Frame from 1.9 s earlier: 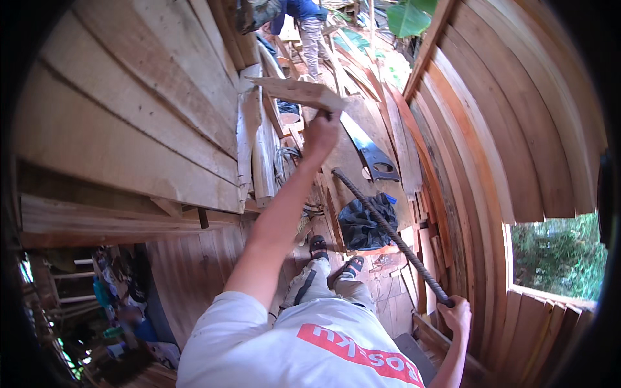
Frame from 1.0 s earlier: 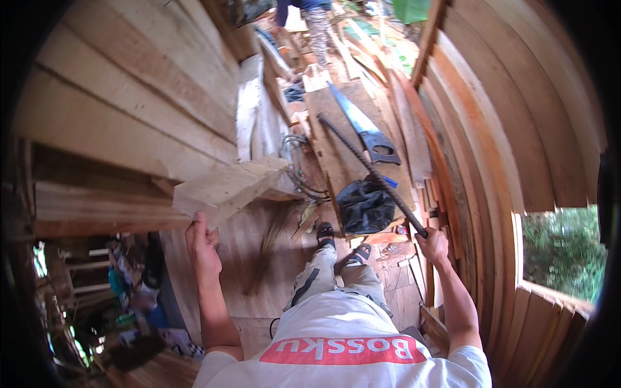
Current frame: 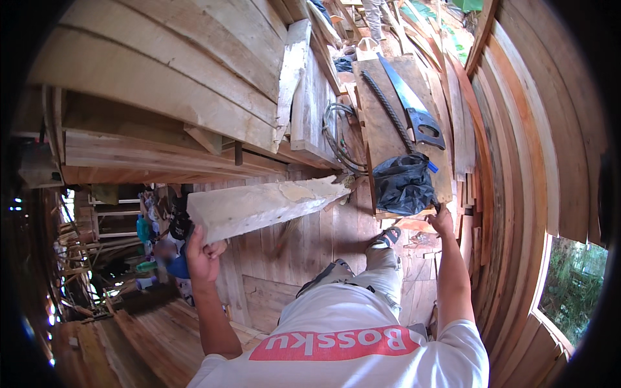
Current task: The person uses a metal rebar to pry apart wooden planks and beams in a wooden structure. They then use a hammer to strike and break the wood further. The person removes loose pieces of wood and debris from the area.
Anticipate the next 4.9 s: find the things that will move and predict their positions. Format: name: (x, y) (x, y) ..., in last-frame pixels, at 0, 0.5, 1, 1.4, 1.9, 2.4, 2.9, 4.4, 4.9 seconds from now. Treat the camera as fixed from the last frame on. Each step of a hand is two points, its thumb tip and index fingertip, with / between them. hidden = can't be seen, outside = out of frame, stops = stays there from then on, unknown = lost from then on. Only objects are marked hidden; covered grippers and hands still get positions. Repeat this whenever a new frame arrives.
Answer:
broken wooden plank: (264, 206) (230, 249) (253, 255) (266, 253) (277, 235) (238, 227) (211, 241) (251, 266) (264, 274)
wooden-handled hammer: (238, 153) (238, 153) (238, 153) (238, 153) (238, 153) (238, 153) (253, 139) (254, 262) (289, 317)
left hand: (196, 227)/(213, 226) (215, 249)/(223, 257) (230, 302)/(238, 295) outside/(224, 374) outside (238, 242)/(229, 228) (206, 241)/(211, 232) (252, 266)/(255, 247) (266, 272)/(269, 258)
right hand: (431, 216)/(439, 206) (418, 215)/(428, 198) (268, 276)/(272, 259) (275, 269)/(277, 251) (281, 255)/(281, 240) (243, 244)/(247, 234) (251, 145)/(264, 143) (281, 289)/(293, 284) (296, 317)/(309, 313)

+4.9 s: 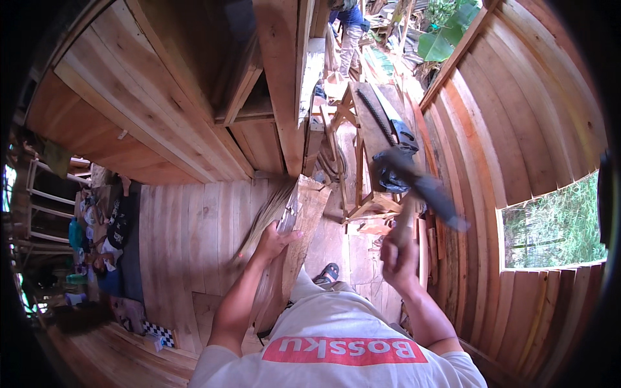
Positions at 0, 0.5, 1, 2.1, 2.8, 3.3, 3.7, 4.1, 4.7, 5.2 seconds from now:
broken wooden plank: (291, 241) (292, 237) (291, 237) (295, 231) (303, 231) (309, 235) (300, 232) stops
wooden-handled hammer: (411, 204) (440, 220) (442, 223) (348, 201) (395, 196) (417, 190) (357, 218) (363, 207) (369, 212) (375, 211)
left hand: (301, 232)/(293, 225) (297, 230)/(291, 220) (297, 228)/(293, 222) (301, 222)/(295, 218) (302, 221)/(299, 215) (306, 232)/(297, 224) (303, 223)/(299, 216) (305, 224)/(299, 217) (308, 220)/(302, 214) (309, 213)/(303, 209)
right hand: (383, 239)/(387, 237) (383, 241)/(384, 236) (380, 243)/(384, 240) (368, 242)/(369, 240) (380, 243)/(383, 237) (390, 238)/(394, 230) (360, 256)/(365, 248) (367, 249)/(369, 240) (370, 252)/(373, 244) (366, 258)/(370, 252)

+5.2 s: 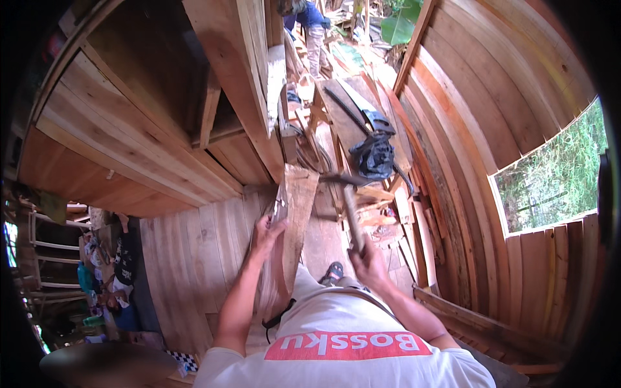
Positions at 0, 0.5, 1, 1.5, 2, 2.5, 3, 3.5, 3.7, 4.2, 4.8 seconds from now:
broken wooden plank: (290, 231) (295, 229) (296, 224) (295, 237) (290, 235) (289, 233) (291, 228) (289, 228) (289, 229) (293, 228) (298, 166)
wooden-handled hammer: (349, 202) (378, 186) (359, 204) (453, 219) (485, 244) (466, 237) (430, 212) (406, 197) (340, 195) (344, 190) (343, 190)
left hand: (292, 215)/(288, 212) (291, 215)/(286, 212) (287, 215)/(286, 213) (300, 230)/(297, 219) (295, 226)/(293, 218) (295, 220)/(293, 215) (292, 220)/(290, 211) (290, 220)/(287, 211) (290, 221)/(285, 211) (289, 217)/(288, 209) (295, 177)/(275, 156)
right hand: (353, 250)/(357, 244) (367, 238)/(372, 231) (362, 246)/(365, 242) (383, 234)/(387, 232) (395, 229)/(404, 226) (391, 225)/(391, 238) (370, 223)/(369, 236) (362, 228)/(362, 231) (336, 237)/(340, 238) (340, 234)/(346, 232) (322, 244)/(343, 222)

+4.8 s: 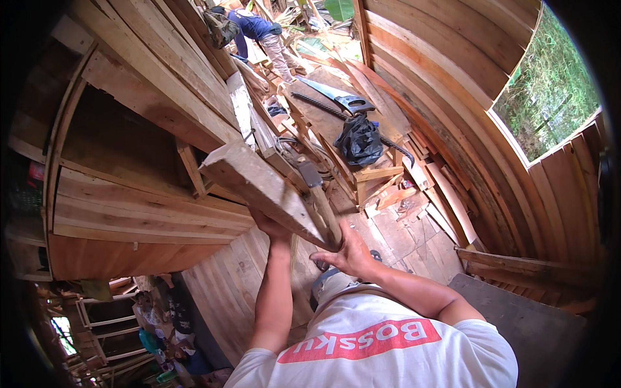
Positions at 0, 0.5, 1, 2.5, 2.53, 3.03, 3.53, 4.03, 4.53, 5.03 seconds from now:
broken wooden plank: (267, 192) (384, 180) (435, 278) (390, 241) (388, 239) (349, 230) (326, 201) (321, 161) (334, 149) (329, 137)
wooden-handled hammer: (318, 196) (408, 189) (443, 270) (368, 264) (367, 263) (332, 251) (324, 202) (328, 167) (331, 139) (326, 133)
left hand: (268, 203)/(247, 189) outside (239, 344)/(218, 323) (326, 257)/(323, 262) (325, 258)/(321, 264) (278, 244)/(276, 244) (319, 206)/(330, 201) (314, 162)/(317, 163) (317, 141)/(324, 143) (323, 140)/(322, 137)
right hand: (315, 254)/(330, 226) (399, 228)/(412, 217) (435, 295)/(447, 291) (402, 251)/(402, 247) (400, 250)/(400, 246) (366, 243)/(364, 235) (348, 223)/(349, 211) (349, 186)/(355, 176) (346, 157)/(350, 146) (336, 149)/(340, 138)

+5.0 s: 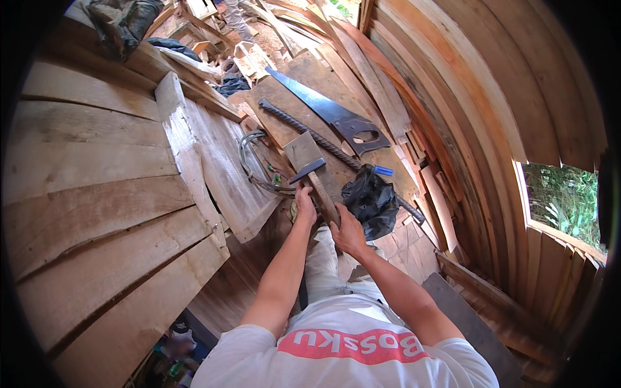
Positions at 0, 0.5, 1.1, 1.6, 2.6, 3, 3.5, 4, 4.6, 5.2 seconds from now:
broken wooden plank: (320, 189) (323, 189) (322, 189) (326, 191) (327, 210) stops
metal rebar crowbar: (344, 159) (344, 159) (336, 156) (343, 148) (368, 89) (463, 133) (434, 236) (430, 238) (427, 226) (420, 238)
left hand: (311, 188)/(306, 176) (316, 186)/(301, 182) (331, 197)/(302, 193) (331, 193)/(306, 193) (422, 219)/(411, 214) (413, 231)/(405, 229) (392, 212)/(387, 207) (379, 203)/(371, 197) (370, 199)/(365, 192) (350, 202)/(328, 185)
right hand: (334, 224)/(339, 204) (344, 219)/(346, 203) (397, 207)/(401, 195) (409, 214)/(412, 211) (378, 251)/(381, 248) (527, 277)/(531, 190) unknown

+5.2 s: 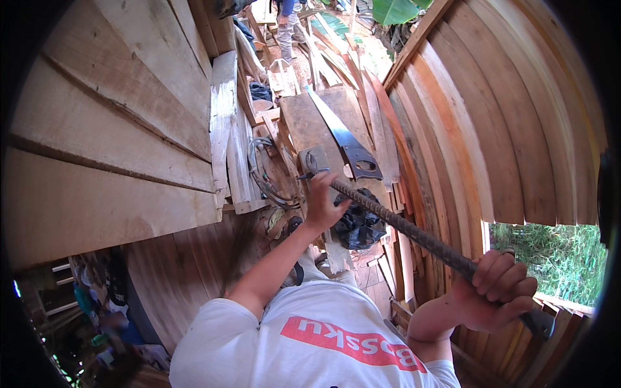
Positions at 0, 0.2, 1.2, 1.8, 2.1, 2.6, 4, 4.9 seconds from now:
metal rebar crowbar: (403, 225) (403, 228) (399, 201) (398, 224) (396, 240) (373, 253) (347, 263) (338, 243)
wooden-handled hammer: (309, 180) (312, 189) (311, 171) (307, 170) (310, 171) (329, 176) stops
left hand: (347, 200)/(337, 179) (330, 218)/(315, 211) (323, 192)/(314, 190) (323, 192)/(312, 191) (322, 191)/(311, 191) (331, 203)/(336, 212) (324, 222)/(312, 207) (321, 196)/(315, 184)
right hand: (531, 310)/(503, 302) (540, 314)/(511, 310) (555, 282)/(523, 276) (514, 332)/(491, 315) (480, 339)/(462, 323) (431, 330)/(418, 326) (350, 346)/(356, 327) (337, 347)/(352, 332)

